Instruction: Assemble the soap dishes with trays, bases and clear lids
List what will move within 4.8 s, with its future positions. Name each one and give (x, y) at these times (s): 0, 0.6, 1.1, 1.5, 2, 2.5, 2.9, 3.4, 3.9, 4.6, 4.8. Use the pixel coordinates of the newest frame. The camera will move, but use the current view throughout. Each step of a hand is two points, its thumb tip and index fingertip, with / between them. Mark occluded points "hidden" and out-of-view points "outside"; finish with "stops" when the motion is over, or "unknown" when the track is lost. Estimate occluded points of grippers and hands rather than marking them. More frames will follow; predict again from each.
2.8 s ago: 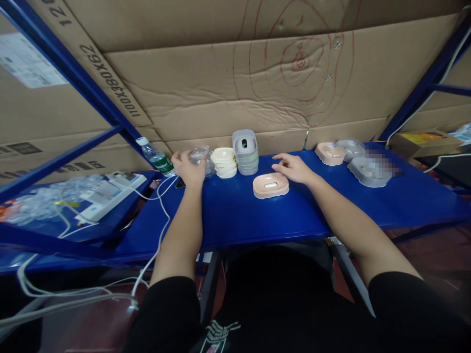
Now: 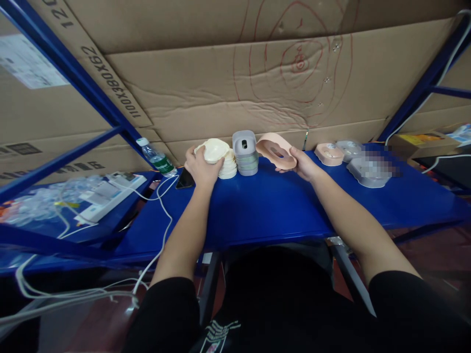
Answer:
pink soap dish base: (277, 152) (277, 152) (277, 149) (263, 154) (267, 147) (236, 133) (244, 141) stops
cream soap tray: (215, 150) (222, 154) stops
clear plastic lid: (330, 150) (330, 150) (330, 150) (330, 150) (330, 150) (327, 149) (313, 152) (300, 155) (284, 166) (281, 174) (281, 175)
pink soap dish base: (329, 157) (329, 157) (329, 157) (329, 157) (329, 157) (324, 153) (312, 156) (299, 161) (285, 173) (282, 183) (283, 184)
left hand: (221, 161)/(205, 147) (226, 162)/(223, 156) (227, 159)/(221, 150) (266, 178)/(263, 166) (256, 168)/(258, 168) (236, 155)/(237, 152) (240, 154)/(238, 142) (245, 164)/(239, 149) (265, 185)/(268, 179) (266, 185)/(274, 181) (269, 191)/(275, 187)
right hand: (288, 145)/(272, 150) (289, 145)/(272, 148) (294, 139)/(273, 148) (278, 148)/(258, 155) (285, 144)/(262, 153) (310, 156)/(322, 147) (300, 157)/(306, 151) (294, 166)/(297, 153) (287, 179)/(280, 163) (289, 181)/(276, 170) (288, 177)/(278, 170)

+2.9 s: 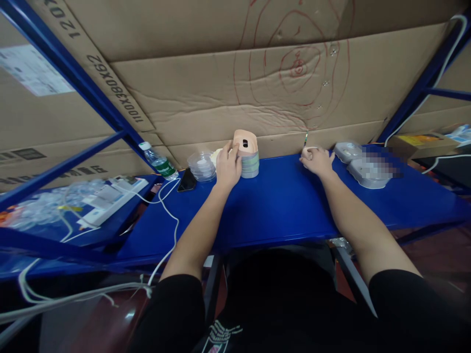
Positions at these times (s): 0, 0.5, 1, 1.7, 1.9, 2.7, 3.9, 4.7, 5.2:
clear plastic lid: (313, 154) (300, 157) (285, 168) (282, 176) (282, 177) (282, 167) (199, 157) (201, 161) (203, 159)
pink soap dish base: (312, 158) (300, 163) (285, 175) (283, 185) (283, 186) (282, 187) stops
left hand: (241, 156)/(238, 145) (246, 167)/(239, 151) (266, 187)/(269, 181) (267, 187)/(275, 183) (270, 193)/(276, 189) (266, 186)/(272, 179) (194, 165)/(197, 159) (199, 163)/(199, 162) (210, 158)/(206, 153)
right hand: (300, 158)/(306, 152) (294, 167)/(297, 154) (288, 181)/(281, 165) (290, 183)/(277, 171) (288, 179)/(279, 171) (286, 141)/(285, 156) (279, 154)/(279, 158) (277, 160)/(277, 159) (276, 198)/(266, 175)

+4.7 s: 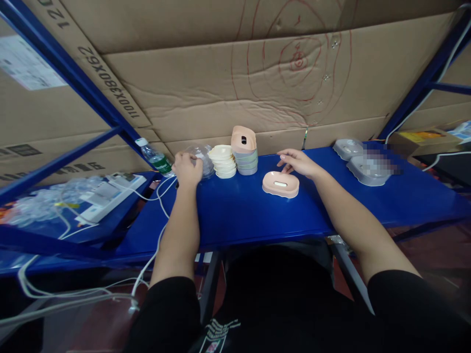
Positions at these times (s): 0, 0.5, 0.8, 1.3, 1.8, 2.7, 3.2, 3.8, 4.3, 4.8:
pink soap dish base: (280, 184) (279, 185) (279, 186) (282, 180) (287, 175) (282, 175) (281, 175) (279, 166) (273, 155) (267, 143)
cream soap tray: hidden hidden hidden (281, 186) (281, 185) (210, 146) (220, 151) (221, 150) (217, 150) (217, 150)
left hand: (197, 160)/(197, 158) (208, 154)/(204, 149) (254, 177)/(252, 171) (269, 196)/(273, 176) (267, 188)/(276, 174) (217, 156)/(199, 147) (227, 157)/(213, 148) (239, 165)/(231, 152) (260, 174)/(261, 172) (260, 167)/(253, 160)
right hand: (276, 157)/(277, 156) (274, 196)/(265, 172) (274, 197)/(263, 174) (273, 174)/(265, 174) unknown

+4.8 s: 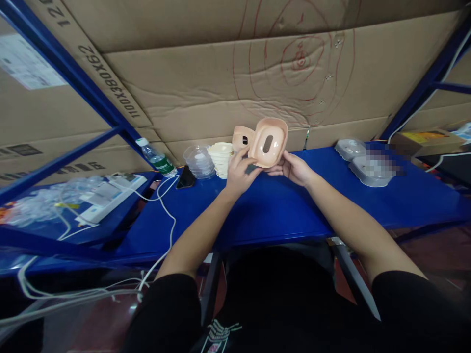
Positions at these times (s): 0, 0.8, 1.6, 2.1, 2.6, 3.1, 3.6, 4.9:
pink soap dish base: (268, 143) (246, 133) stops
clear plastic lid: (372, 169) (372, 169) (372, 169) (370, 167) (315, 158) (290, 164) (275, 173) (239, 132)
gray soap dish base: (372, 176) (372, 176) (372, 176) (375, 176) (317, 164) (289, 170) (276, 181) (277, 182)
left hand: (261, 167)/(254, 160) (250, 146)/(243, 133) (251, 157)/(242, 141) (264, 174)/(264, 174) (268, 180)/(267, 180) (267, 182)/(268, 178) (269, 185)/(269, 173) (238, 157)/(233, 155)
right hand: (278, 150)/(266, 156) (271, 165)/(262, 161) (304, 145)/(312, 133) (326, 149)/(337, 145) (284, 172)/(283, 155) (286, 177)/(281, 157) (281, 186)/(273, 164) (300, 140)/(286, 147)

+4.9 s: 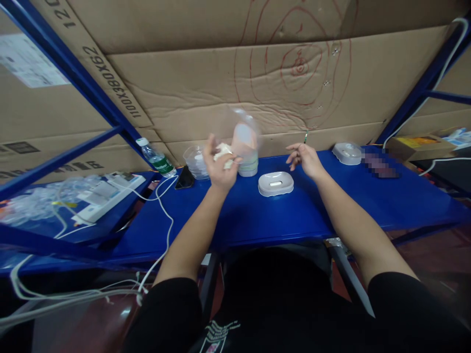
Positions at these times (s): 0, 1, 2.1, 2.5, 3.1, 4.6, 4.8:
clear plastic lid: (239, 134) (198, 151) stops
gray soap dish base: (276, 183) (276, 183) (275, 184) (271, 169) (279, 170) (291, 145) (284, 151)
left hand: (238, 159)/(233, 157) (196, 160)/(195, 146) (199, 157)/(190, 144) (251, 174)/(255, 165) (260, 178)/(267, 171) (269, 185)/(268, 164) (271, 196)/(272, 182)
right hand: (299, 143)/(285, 150) (275, 172)/(275, 167) (277, 193)/(270, 170) (277, 173)/(272, 162) (289, 156)/(279, 175) (296, 150)/(301, 142) (290, 156)/(292, 152)

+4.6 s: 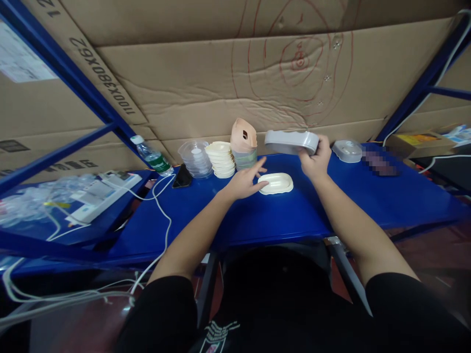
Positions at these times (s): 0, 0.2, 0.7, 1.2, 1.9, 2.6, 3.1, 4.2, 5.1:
gray soap dish base: (291, 142) (284, 149) (273, 159) (267, 162) stops
cream soap tray: (276, 183) (276, 183) (275, 183) (274, 188) (210, 131) (218, 148) stops
clear plastic lid: (347, 148) (347, 148) (347, 148) (347, 148) (347, 148) (348, 146) (336, 149) (293, 162) (273, 165)
gray soap dish base: (347, 155) (347, 155) (347, 155) (347, 155) (347, 155) (349, 152) (336, 155) (293, 170) (293, 170)
left hand: (268, 184)/(267, 162) (271, 195)/(271, 180) (271, 202)/(271, 180) (268, 201)/(271, 179) (212, 144)/(198, 134) (227, 154)/(216, 147) (226, 152)/(214, 143) (268, 184)/(269, 177) (266, 179)/(260, 174)
right hand: (296, 147)/(301, 139) (289, 153)/(291, 149) (274, 168)/(278, 164) (271, 174)/(269, 161) (281, 161)/(284, 150) (324, 154)/(336, 149) (314, 154)/(327, 146) (289, 175)/(289, 155) (303, 136)/(283, 148)

